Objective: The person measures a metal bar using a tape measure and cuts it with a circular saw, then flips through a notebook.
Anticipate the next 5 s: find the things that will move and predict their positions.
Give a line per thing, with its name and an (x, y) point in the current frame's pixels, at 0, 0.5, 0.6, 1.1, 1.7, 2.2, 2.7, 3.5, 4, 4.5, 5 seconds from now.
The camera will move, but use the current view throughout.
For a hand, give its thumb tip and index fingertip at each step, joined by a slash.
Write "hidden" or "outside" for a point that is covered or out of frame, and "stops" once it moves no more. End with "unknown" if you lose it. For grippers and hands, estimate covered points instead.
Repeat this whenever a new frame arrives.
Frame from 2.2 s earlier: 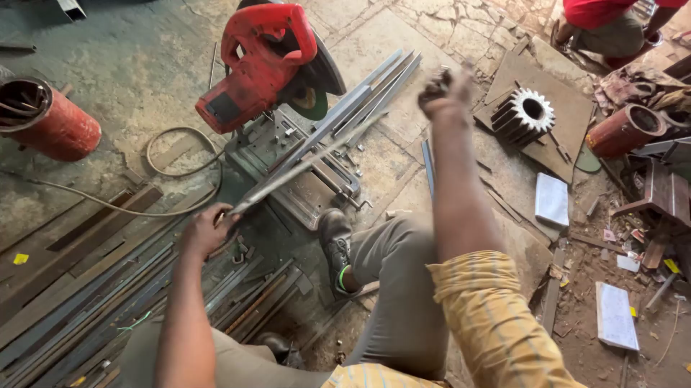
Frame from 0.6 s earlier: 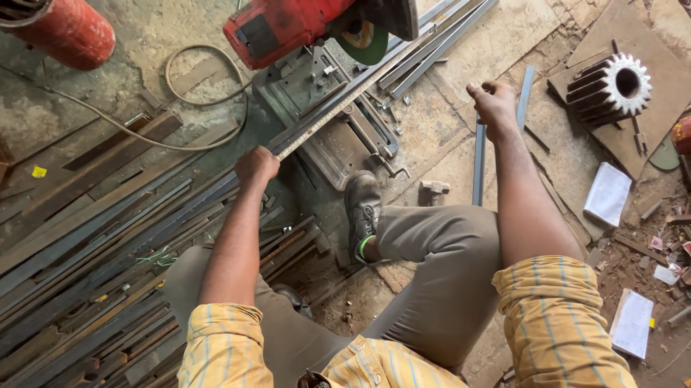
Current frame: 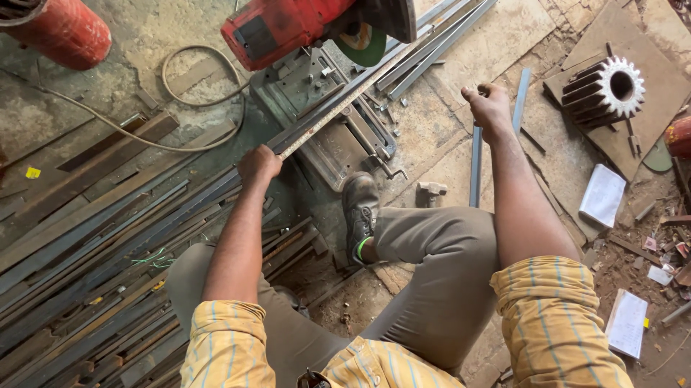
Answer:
tape measure: (273, 162) (244, 176) (243, 178) (235, 183) (233, 182) (237, 189) (239, 201) (242, 201) (242, 200) stops
white chalk piece: hidden hidden hidden hidden hidden (291, 184) (285, 183) (282, 178) (287, 178) (288, 179) (338, 176)
left hand: (279, 158)/(267, 159) (251, 173)/(242, 174) (250, 176)/(241, 177) (242, 180)/(231, 180) (239, 179)/(231, 182) (243, 187)/(235, 189) (244, 196)/(234, 198) (243, 200)/(233, 200) (244, 198)/(233, 200) (244, 199)/(233, 201) (251, 194)/(240, 196)
right hand: (464, 90)/(480, 88) (459, 100)/(472, 93) (457, 101)/(466, 95) (439, 136)/(426, 129) (357, 162)/(340, 165) (297, 187)/(289, 179) (289, 188)/(284, 187) (279, 183)/(281, 180) (281, 180)/(282, 170) (280, 182)/(280, 176) (335, 179)/(338, 176)

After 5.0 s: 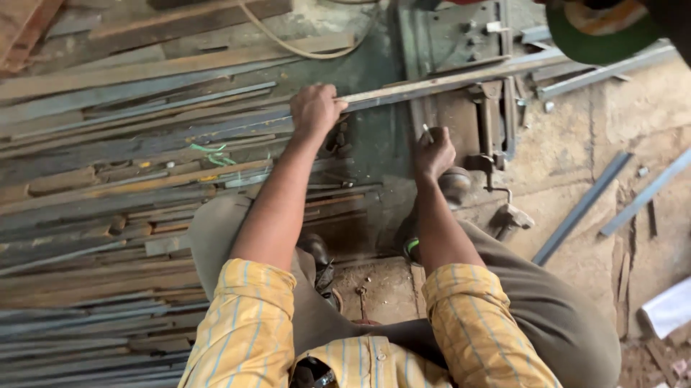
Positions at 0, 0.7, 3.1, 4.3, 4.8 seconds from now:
tape measure: (337, 103) (343, 121) (331, 161) stops
long grey metal bar: (367, 102) (367, 102) (360, 90) (349, 98) (347, 98)
red circular chop saw: (599, 13) (599, 13) (579, 39) (581, 74) (574, 72)
white chalk piece: (426, 133) hidden (460, 126) stops
left hand: (345, 104)/(333, 100) (349, 124)/(341, 112) (341, 92)/(320, 80) (322, 104)/(289, 101) (322, 100)/(290, 97)
right hand: (428, 136)/(431, 134) (486, 111)/(470, 106) outside (612, 134)/(619, 139) (600, 141)/(605, 137)

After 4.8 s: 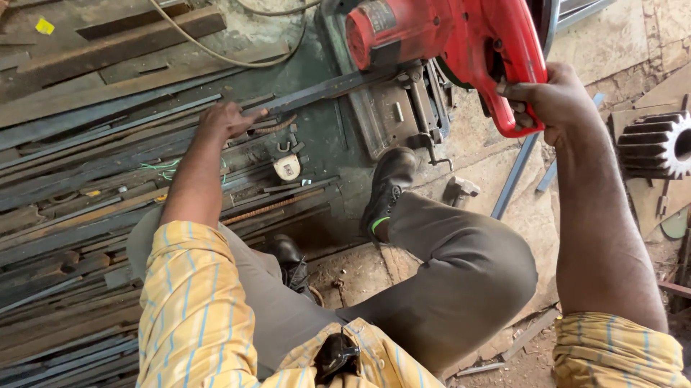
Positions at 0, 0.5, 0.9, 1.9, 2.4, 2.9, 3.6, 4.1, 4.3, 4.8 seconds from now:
long grey metal bar: (288, 102) (290, 101) (292, 98) (277, 108) (281, 118) (289, 107) (296, 100) (297, 95) (301, 98) (289, 89)
red circular chop saw: (464, 34) (465, 33) (468, 33) (448, 22) (451, 20) (455, 22) (448, 22) (454, 27) (452, 27) (459, 12)
left hand: (267, 110)/(238, 114) (268, 109)/(239, 114) (267, 108)/(238, 111) (267, 137)/(246, 103) (281, 145)/(253, 111) (288, 136)/(266, 103) (297, 134)/(277, 104) (291, 131)/(273, 102) (291, 132)/(272, 102) (283, 127)/(262, 97)
right hand: (501, 88)/(505, 85) (501, 89)/(505, 84) (502, 92)/(507, 86) (492, 106)/(494, 92) (497, 107)/(499, 92) (493, 105)/(496, 87) (487, 104)/(491, 82) (492, 107)/(497, 85) (489, 109)/(495, 88) (495, 105)/(504, 83)

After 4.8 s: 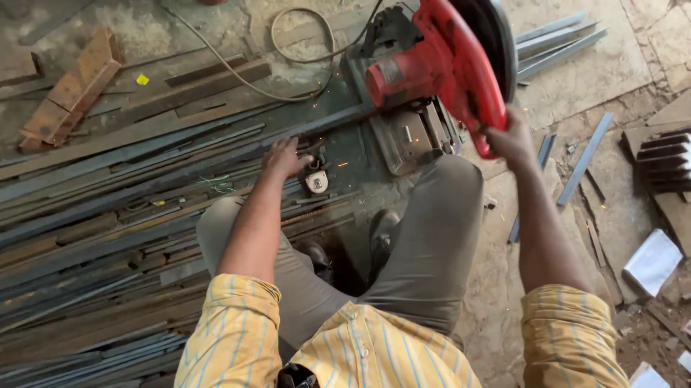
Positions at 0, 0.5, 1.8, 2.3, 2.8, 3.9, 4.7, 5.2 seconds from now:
tape measure: (316, 182) (316, 182) (316, 182) (309, 186) (311, 141) (289, 170) (304, 153) (300, 153)
long grey metal bar: (315, 127) (317, 125) (335, 121) (310, 136) stops
red circular chop saw: (448, 67) outside hidden hidden (394, 6) (423, 15) stops
left hand: (310, 160)/(294, 138) (284, 140)/(263, 128) (314, 134)/(292, 118) (317, 202)/(320, 182) (311, 125)/(319, 133) (299, 170)/(299, 160) (313, 158)/(304, 159) (309, 158)/(300, 159)
right hand: (482, 128)/(487, 110) outside unknown

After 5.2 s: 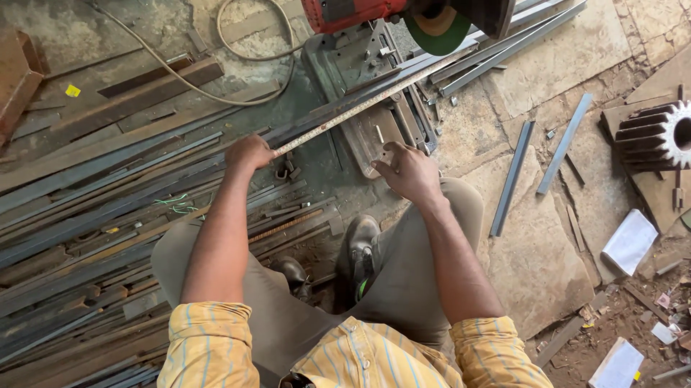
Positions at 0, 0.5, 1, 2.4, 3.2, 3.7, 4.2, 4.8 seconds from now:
tape measure: (268, 154) (253, 150) (247, 162) (257, 156) (275, 149) (277, 147) (261, 150) (258, 156)
long grey metal bar: (294, 128) (294, 128) (294, 128) (284, 142) (290, 133) (291, 131) (276, 144) (276, 144)
white chalk piece: (379, 134) (379, 134) (389, 144) hidden hidden hidden hidden (279, 151)
left hand: (278, 154)/(268, 155) (262, 149)/(254, 148) (256, 160)/(244, 157) (264, 155)/(258, 154) (279, 148)/(272, 152) (281, 146)/(274, 149) (268, 148)/(259, 147) (264, 154)/(253, 152)
right hand: (374, 166)/(388, 148) (415, 106)/(411, 103) (386, 148)/(405, 143) (377, 99)/(375, 111) (375, 100)/(379, 109) (377, 98)/(378, 108) (348, 118)/(345, 123) (288, 153)/(288, 152)

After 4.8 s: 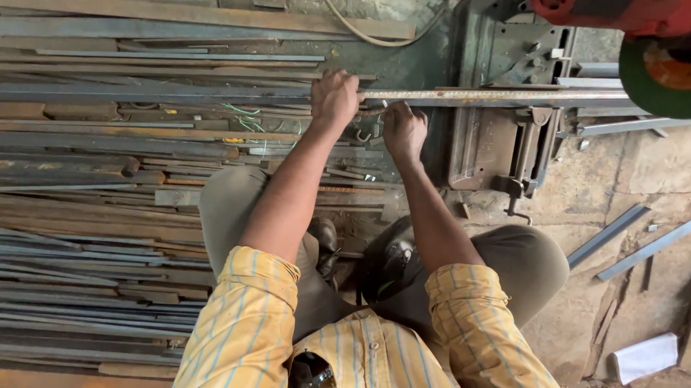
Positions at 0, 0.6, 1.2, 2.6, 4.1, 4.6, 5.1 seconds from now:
tape measure: (355, 96) (359, 101) (365, 104) (359, 124) stops
long grey metal bar: (378, 102) (378, 102) (378, 102) (378, 102) (406, 90) (357, 85) (400, 86)
red circular chop saw: (642, 22) (642, 22) (642, 22) (642, 22) (642, 22) (674, 18) (687, 34)
white chalk piece: (384, 105) (390, 138) hidden (509, 149) stops
left hand: (363, 97)/(352, 89) (364, 98)/(355, 88) (368, 103)/(366, 102) (334, 90)/(312, 54) (360, 95)/(339, 76) (304, 84)/(270, 81) (360, 83)/(321, 74)
right hand: (390, 111)/(390, 110) (396, 136)/(396, 133) (502, 129)/(481, 125) outside/(673, 215) (561, 196)/(538, 195) outside outside

